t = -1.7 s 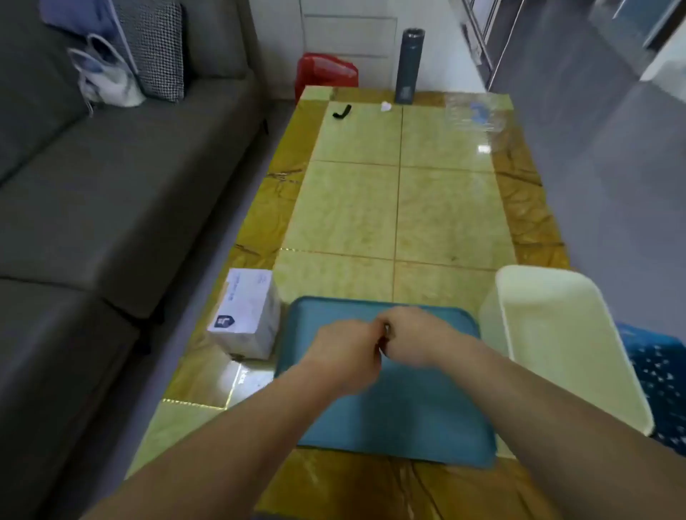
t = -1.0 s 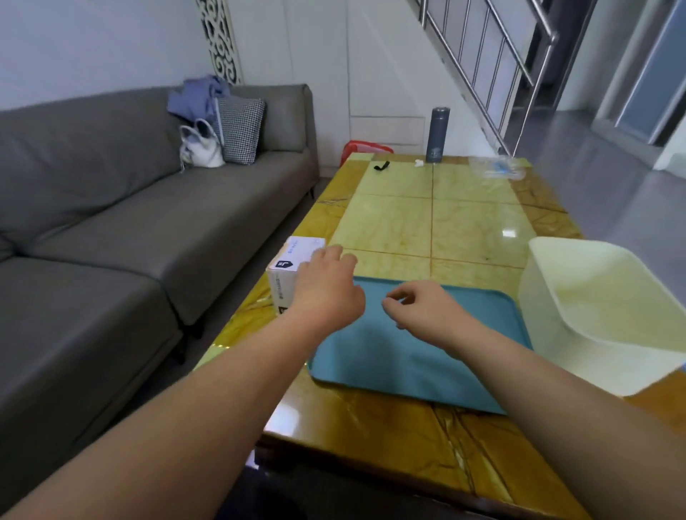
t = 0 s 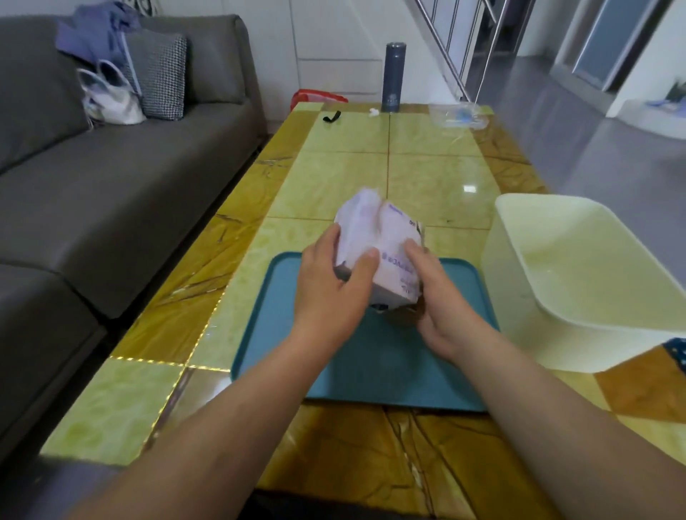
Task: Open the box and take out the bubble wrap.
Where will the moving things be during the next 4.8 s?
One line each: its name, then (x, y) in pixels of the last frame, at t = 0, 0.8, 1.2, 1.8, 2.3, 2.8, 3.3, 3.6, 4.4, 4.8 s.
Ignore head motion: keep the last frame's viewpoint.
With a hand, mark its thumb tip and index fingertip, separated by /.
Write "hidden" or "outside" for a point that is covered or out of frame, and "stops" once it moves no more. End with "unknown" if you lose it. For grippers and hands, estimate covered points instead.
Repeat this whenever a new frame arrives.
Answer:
small white cardboard box: (378, 252) (367, 268) (387, 276) (401, 271) (387, 299) (397, 304) (418, 273) (427, 268) (410, 290) (436, 210)
bunch of clear plastic gloves: hidden hidden (378, 279) (372, 284) (349, 302) (357, 294) (335, 296) (332, 279) (330, 329) (340, 298)
left hand: (370, 250)/(347, 226) (372, 253)/(358, 250) (329, 255)/(308, 242) (355, 299)/(363, 288) (375, 333)/(372, 273) (396, 309)/(398, 299) (325, 300)/(326, 285) (307, 302)/(297, 291) (336, 316)/(354, 273) (338, 291)/(338, 254)
right hand: (405, 241)/(393, 241) (369, 321)/(386, 231) (375, 333)/(417, 220) (372, 323)/(424, 221) (375, 359)/(382, 245) (380, 370)/(384, 250) (385, 331)/(407, 223) (391, 323)/(417, 218) (411, 335)/(415, 231) (458, 255)/(432, 144)

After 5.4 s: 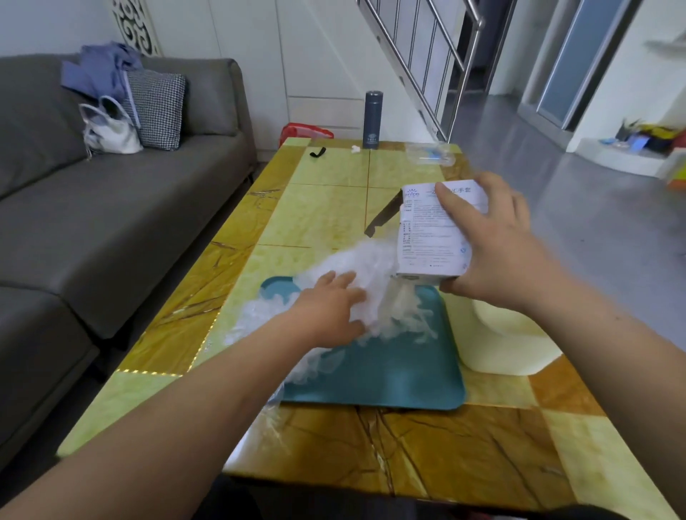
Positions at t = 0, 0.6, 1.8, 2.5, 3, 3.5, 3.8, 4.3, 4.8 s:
small white cardboard box: (437, 232) (439, 229) (458, 208) (460, 184) (458, 258) (494, 268) (490, 259) (473, 166) (337, 178)
left hand: (365, 327)/(365, 290) (383, 258)/(397, 250) (425, 305)/(426, 277) (400, 276)/(374, 256) (385, 273)/(389, 278) (381, 273)/(381, 288) (368, 300)/(376, 293) (403, 348)/(402, 273) (335, 194)/(328, 195)
right hand: (437, 283)/(445, 185) (438, 297)/(454, 176) (456, 270)/(472, 152) (445, 249)/(490, 131) (486, 303)/(461, 211) (518, 316)/(493, 220) (502, 312)/(496, 213) (426, 218)/(527, 125) (310, 230)/(389, 156)

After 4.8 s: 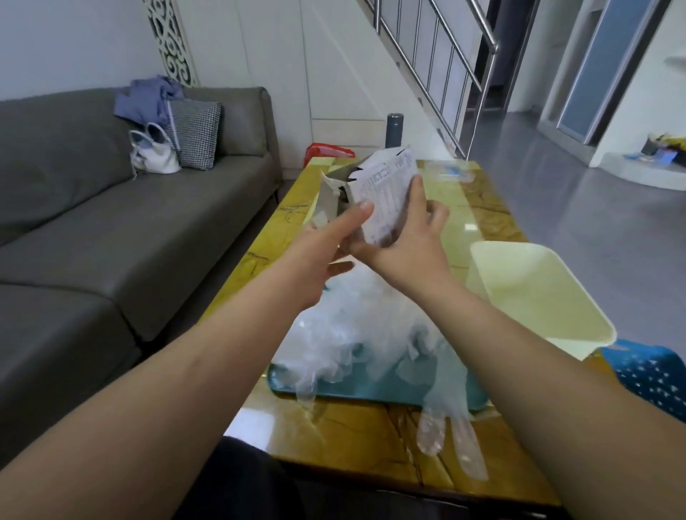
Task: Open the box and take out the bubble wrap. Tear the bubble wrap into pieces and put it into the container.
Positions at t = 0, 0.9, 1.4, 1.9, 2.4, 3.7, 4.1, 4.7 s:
small white cardboard box: (370, 195) (261, 278) stops
clear plastic glove: (448, 413) (448, 413) (448, 413) (427, 387) (406, 359) (424, 363) (450, 389) (450, 385)
left hand: (371, 209)/(362, 210) (273, 311)/(257, 317) (280, 311)/(227, 317) (405, 365)/(404, 358) (390, 352)/(391, 351) (413, 415)/(413, 381) (452, 365)/(418, 313) (407, 364)/(402, 368)
right hand: (349, 240)/(417, 176) (343, 298)/(350, 278) (423, 418)/(459, 389) (426, 379)/(416, 367) (400, 340)/(402, 353) (447, 321)/(441, 320) (461, 370)/(449, 367) (472, 356)/(471, 363)

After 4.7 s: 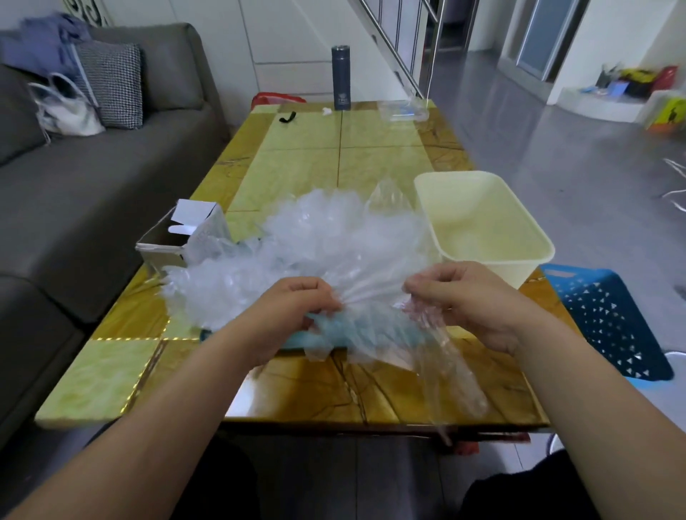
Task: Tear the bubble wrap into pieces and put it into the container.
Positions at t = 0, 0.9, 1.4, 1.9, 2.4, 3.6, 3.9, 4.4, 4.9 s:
clear plastic glove: (391, 322) (399, 278) (400, 275) (349, 201) (345, 223) (258, 187) (293, 177) (337, 205) (359, 155)
left hand: (341, 304)/(337, 309) (342, 235)/(349, 245) (349, 240)/(347, 255) (341, 225)/(355, 223) (356, 237)/(363, 220) (258, 149)/(262, 151) (299, 171)/(297, 169) (286, 151)/(283, 149) (357, 131)/(362, 158)
right hand: (406, 286)/(407, 295) (407, 248)/(398, 247) (412, 253)/(407, 265) (383, 215)/(372, 212) (362, 223)/(350, 221) (349, 223)/(356, 233) (344, 196)/(338, 188) (358, 223)/(360, 221) (380, 190)/(380, 189)

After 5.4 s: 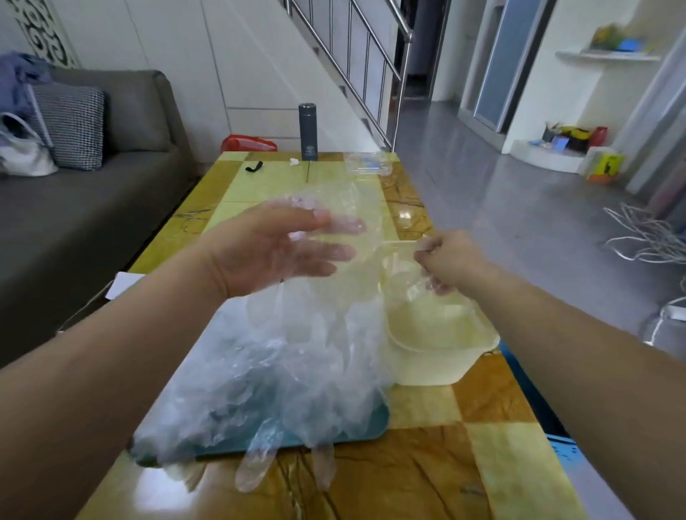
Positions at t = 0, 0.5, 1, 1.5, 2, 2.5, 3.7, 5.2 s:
clear plastic glove: (354, 263) (420, 264) (427, 280) (399, 330) stops
clear plastic glove: hidden hidden hidden hidden hidden (279, 302) (321, 344) (314, 336)
left hand: (332, 220)/(336, 228) (411, 244)/(405, 236) (410, 235)/(407, 226) (336, 381)/(324, 336) (324, 376)/(318, 346) (257, 280)/(269, 291) (293, 332)/(299, 322) (278, 295)/(285, 301)
right hand: (417, 255)/(419, 259) (443, 237)/(442, 226) (399, 310)/(399, 297) (374, 275)/(369, 286) (333, 321)/(325, 304) (328, 317)/(324, 270) (336, 309)/(321, 336) (348, 349)/(345, 362)

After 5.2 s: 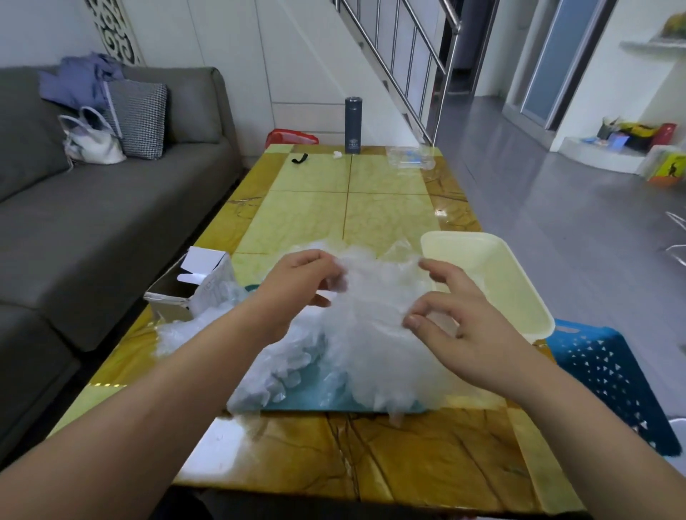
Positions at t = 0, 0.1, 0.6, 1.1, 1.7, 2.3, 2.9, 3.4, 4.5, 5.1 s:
clear plastic glove: (375, 306) (373, 301) (375, 310) (439, 292) (465, 261) (475, 277) (467, 303) (467, 303) (467, 303) hidden
clear plastic glove: hidden hidden hidden hidden hidden hidden (377, 347) (373, 309) (356, 395) (415, 320)
left hand: (338, 270)/(345, 275) (344, 272)/(345, 279) (335, 297)/(363, 290) (376, 251)/(381, 255) (433, 234)/(433, 229) (471, 232)/(465, 225) (381, 299)/(379, 306) (338, 250)/(336, 259) (285, 307)/(273, 298) (386, 267)/(386, 260)
right hand: (406, 321)/(403, 331) (393, 312)/(390, 321) (400, 289)/(400, 298) (486, 244)/(486, 251) (466, 249)/(468, 212) (454, 300)/(438, 269) (448, 261)/(436, 258) (357, 282)/(360, 258) (334, 324)/(339, 333) (413, 267)/(420, 282)

